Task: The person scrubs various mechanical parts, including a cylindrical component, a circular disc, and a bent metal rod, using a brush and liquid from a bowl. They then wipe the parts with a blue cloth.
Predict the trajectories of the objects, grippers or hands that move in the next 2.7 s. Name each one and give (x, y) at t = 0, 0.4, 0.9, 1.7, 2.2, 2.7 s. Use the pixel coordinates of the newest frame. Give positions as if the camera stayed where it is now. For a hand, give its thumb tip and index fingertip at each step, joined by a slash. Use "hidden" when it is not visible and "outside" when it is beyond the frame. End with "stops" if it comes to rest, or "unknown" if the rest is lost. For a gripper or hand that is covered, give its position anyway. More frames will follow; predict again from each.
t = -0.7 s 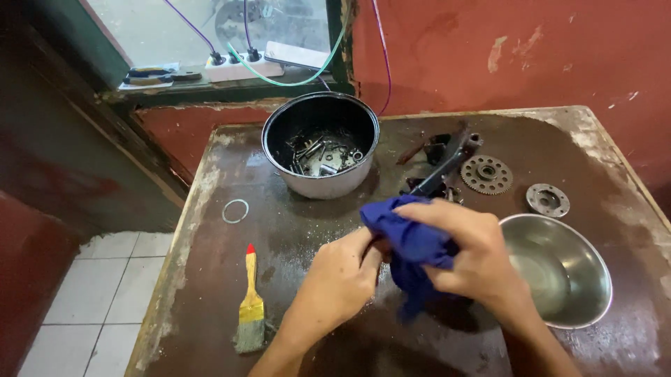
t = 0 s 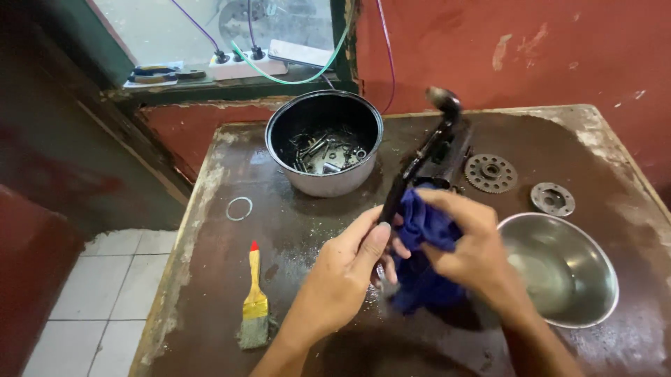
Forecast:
blue cloth: (428, 249) (431, 252) (465, 244) (443, 234) (445, 234) (426, 251)
bent black metal rod: (409, 172) (414, 174) (352, 212) (393, 234) (395, 242) (378, 256)
left hand: (386, 227)/(399, 207) (380, 236)/(391, 211) (387, 217)/(384, 207) (406, 249)/(405, 216) (406, 246)/(407, 230) (383, 256)/(396, 240)
right hand: (424, 246)/(416, 204) (430, 254)/(425, 220) (468, 207)/(491, 196) (447, 219)/(459, 191) (448, 248)/(441, 202) (441, 288)/(424, 243)

